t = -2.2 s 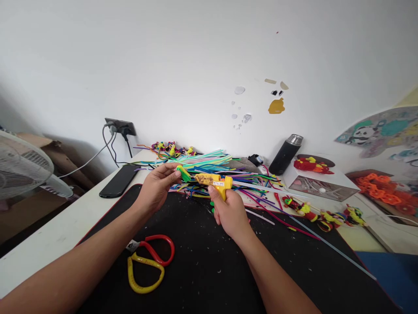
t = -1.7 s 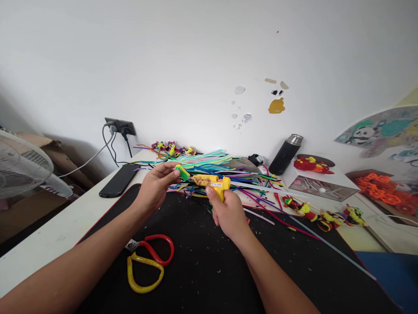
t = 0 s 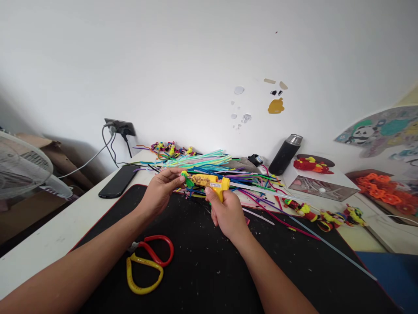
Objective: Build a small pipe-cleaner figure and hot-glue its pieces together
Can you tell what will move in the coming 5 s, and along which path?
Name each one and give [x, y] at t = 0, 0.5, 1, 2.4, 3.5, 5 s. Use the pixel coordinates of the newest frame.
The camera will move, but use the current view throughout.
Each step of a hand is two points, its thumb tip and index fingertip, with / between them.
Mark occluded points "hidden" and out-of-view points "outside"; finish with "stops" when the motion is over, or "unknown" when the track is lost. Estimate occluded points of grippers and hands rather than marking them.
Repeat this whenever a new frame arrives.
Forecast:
yellow hot glue gun: [212, 182] [212, 182] [213, 182] [212, 182] [213, 182] [186, 216]
green and yellow pipe-cleaner figure: [187, 180] [188, 180] [188, 180] [185, 176] [181, 172] [179, 172]
left hand: [188, 178]/[185, 173] [187, 177]/[185, 173] [187, 178]/[185, 174] [184, 175]/[181, 170] [179, 171]/[176, 166] [176, 170]/[175, 167]
right hand: [206, 187]/[208, 203] [206, 186]/[208, 203] [206, 186]/[209, 203] [206, 187]/[211, 206] [207, 186]/[214, 206] [185, 224]/[191, 220]

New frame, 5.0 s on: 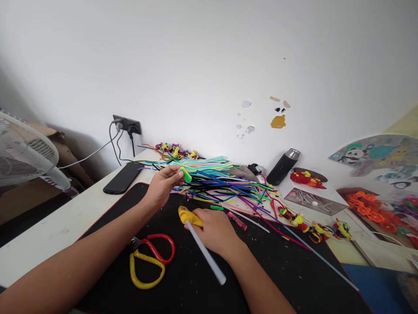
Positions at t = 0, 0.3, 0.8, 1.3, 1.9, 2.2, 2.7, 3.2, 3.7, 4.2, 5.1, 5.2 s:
yellow hot glue gun: [189, 217] [181, 227] [185, 228] stops
green and yellow pipe-cleaner figure: [185, 175] [187, 176] [188, 178] [192, 180] [194, 184] [195, 186] [197, 189] [202, 196] [204, 199] stops
small green pipe-cleaner piece: [216, 208] [216, 208] [214, 208] [214, 212] [213, 213] [213, 211] [211, 195] [208, 194] [206, 196] stops
left hand: [184, 173]/[182, 170] [186, 174]/[183, 171] [188, 176]/[185, 173] [191, 180]/[189, 176] [194, 182]/[192, 179] [195, 184]/[192, 180] [198, 186]/[196, 183] [204, 196]/[202, 191] [206, 198]/[203, 194] [205, 199]/[204, 195] [208, 201]/[205, 196] [208, 201]/[205, 196]
right hand: [187, 225]/[193, 222] [183, 233]/[186, 222] [216, 211]/[216, 212] [218, 215]/[220, 217] [215, 217]/[217, 214] [217, 213]/[216, 214] [213, 199]/[212, 199] [212, 196]/[210, 197] [208, 198]/[208, 199] [207, 200]/[207, 201] stops

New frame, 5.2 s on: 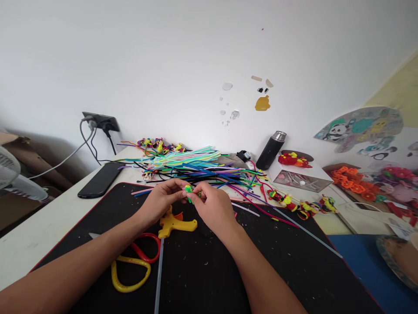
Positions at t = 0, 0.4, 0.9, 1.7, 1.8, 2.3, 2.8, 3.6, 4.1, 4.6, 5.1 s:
left hand: [192, 193]/[190, 189] [189, 192]/[189, 188] [187, 193]/[189, 188] [188, 189]/[189, 191] [187, 187]/[187, 189] [186, 184]/[187, 185] [186, 183]/[186, 184] [183, 184]/[187, 182] [186, 189]/[188, 186] [191, 194]/[191, 189] [193, 195]/[194, 192]
right hand: [190, 194]/[193, 195] [187, 193]/[193, 191] [185, 195]/[187, 194] [185, 196]/[188, 200] [184, 196]/[187, 198] [185, 198]/[187, 198] [182, 198]/[185, 195] [183, 198]/[187, 202] [183, 198]/[184, 200] [194, 181]/[195, 189] [193, 186]/[194, 191]

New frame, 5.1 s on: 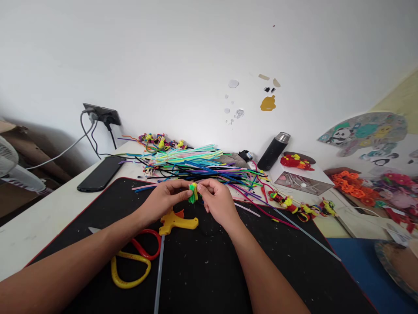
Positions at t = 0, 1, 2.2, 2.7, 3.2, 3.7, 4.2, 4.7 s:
green and yellow pipe-cleaner figure: [193, 193] [189, 185] [190, 186] stops
small blue pipe-cleaner piece: hidden [210, 204] [205, 202] [198, 190] [196, 190] [195, 187] stops
left hand: [196, 193]/[197, 190] [191, 187]/[190, 181] [192, 188]/[190, 183] [191, 186]/[191, 184] [194, 188]/[193, 186] stops
right hand: [196, 184]/[196, 189] [213, 183]/[212, 188] [210, 202]/[209, 203] [197, 186]/[199, 190] [195, 186]/[198, 190] [195, 186]/[198, 190] [192, 185]/[192, 189] [193, 184]/[196, 194]

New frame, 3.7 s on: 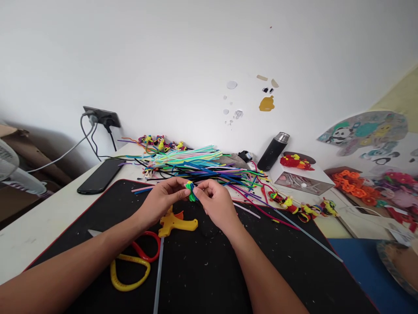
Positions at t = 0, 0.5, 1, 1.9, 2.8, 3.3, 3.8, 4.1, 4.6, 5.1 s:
left hand: [193, 193]/[191, 188] [191, 191]/[188, 186] [193, 192]/[190, 188] [190, 187]/[188, 188] [187, 182]/[184, 186] [177, 174]/[175, 156] unknown
right hand: [194, 188]/[197, 192] [191, 187]/[191, 190] [192, 186]/[195, 195] [189, 187]/[190, 195] [187, 191]/[188, 197] [190, 187]/[191, 192] [189, 187]/[190, 193] [188, 188]/[190, 194] stops

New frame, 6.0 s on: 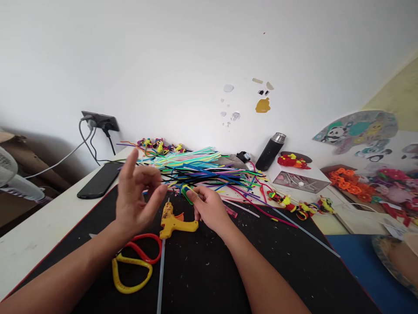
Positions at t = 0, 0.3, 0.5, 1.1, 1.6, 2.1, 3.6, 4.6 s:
left hand: [169, 181]/[150, 149] [182, 185]/[186, 183] [185, 189]/[185, 196] [187, 188]/[180, 197] [187, 189]/[179, 197] [186, 187]/[178, 197] [179, 182]/[178, 192] [182, 190]/[181, 193]
right hand: [185, 190]/[188, 198] [185, 192]/[188, 200] [184, 195]/[186, 202] [181, 202]/[184, 196] [182, 200]/[179, 198] [183, 199]/[183, 193] [181, 196]/[179, 202] [180, 202]/[185, 207]

